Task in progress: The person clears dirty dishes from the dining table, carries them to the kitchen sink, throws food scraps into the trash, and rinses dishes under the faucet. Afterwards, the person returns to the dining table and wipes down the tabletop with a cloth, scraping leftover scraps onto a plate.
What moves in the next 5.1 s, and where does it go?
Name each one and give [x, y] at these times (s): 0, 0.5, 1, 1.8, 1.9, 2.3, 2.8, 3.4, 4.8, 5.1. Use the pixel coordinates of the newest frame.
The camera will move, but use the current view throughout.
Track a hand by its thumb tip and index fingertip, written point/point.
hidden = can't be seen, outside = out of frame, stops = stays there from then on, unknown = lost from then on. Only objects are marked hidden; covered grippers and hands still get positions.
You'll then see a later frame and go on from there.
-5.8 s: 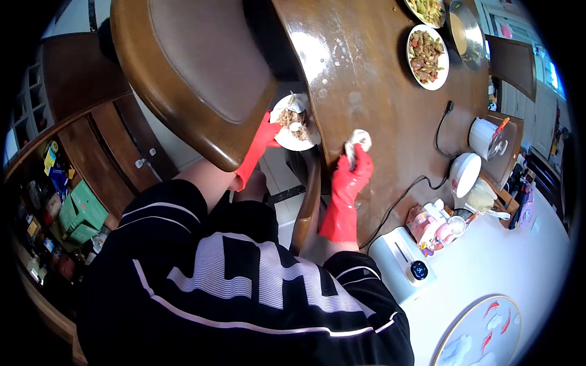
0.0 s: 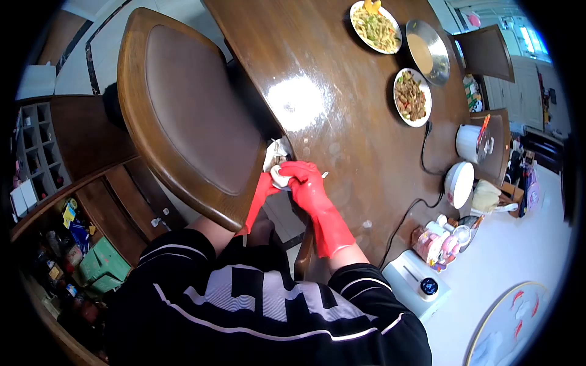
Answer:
white plate with food scraps: hidden [289, 176] [286, 179] [284, 176] [281, 174] [284, 175] [285, 181] [282, 182] [253, 220] [238, 267]
crumpled white wiping cloth: [281, 177] [380, 168] [320, 192] [348, 156] [311, 153] [360, 211] [325, 182] [378, 247] [362, 238] [378, 240]
right hand: [290, 174]/[284, 169] [377, 173]/[383, 164] [322, 200]/[322, 184] [351, 162]/[351, 151] [314, 164]/[311, 153] [359, 215]/[362, 205] [321, 189]/[327, 180] [378, 244]/[382, 239] [369, 236]/[367, 217] [386, 239]/[383, 218]

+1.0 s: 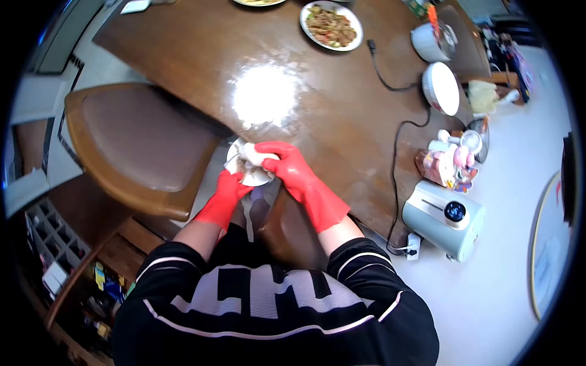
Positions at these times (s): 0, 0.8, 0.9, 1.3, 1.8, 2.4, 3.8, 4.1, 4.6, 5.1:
white plate with food scraps: [250, 162] [246, 159] [241, 159] [245, 158] [249, 164] [247, 166] [227, 211] [207, 255] [209, 214] [236, 80]
crumpled white wiping cloth: [259, 156] [279, 110] [241, 125] [323, 158] [273, 145] [373, 190] [328, 184] [336, 177] [354, 209] [324, 134]
left hand: [244, 172]/[242, 159] [235, 172]/[232, 164] [235, 171]/[233, 162] [235, 171]/[233, 161] [237, 173]/[235, 163] [234, 175]/[235, 165] [211, 215]/[213, 201] [186, 256]/[189, 239] [181, 233]/[187, 196] [215, 92]/[219, 90]
right hand: [270, 163]/[263, 148] [289, 114]/[283, 104] [253, 134]/[244, 125] [326, 163]/[327, 152] [277, 155]/[278, 143] [373, 186]/[377, 179] [336, 179]/[328, 160] [349, 173]/[334, 151] [368, 206]/[347, 168] [328, 125]/[326, 113]

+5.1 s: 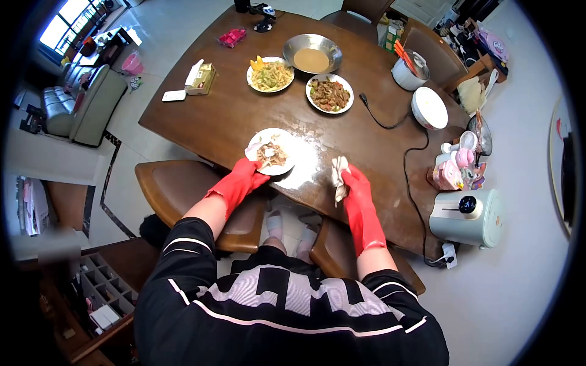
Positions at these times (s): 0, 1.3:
white plate with food scraps: [272, 152] [250, 136]
crumpled white wiping cloth: [340, 176] [288, 154]
left hand: [259, 163]/[261, 161] [304, 163]/[305, 175]
right hand: [341, 169]/[338, 162] [301, 166]/[289, 166]

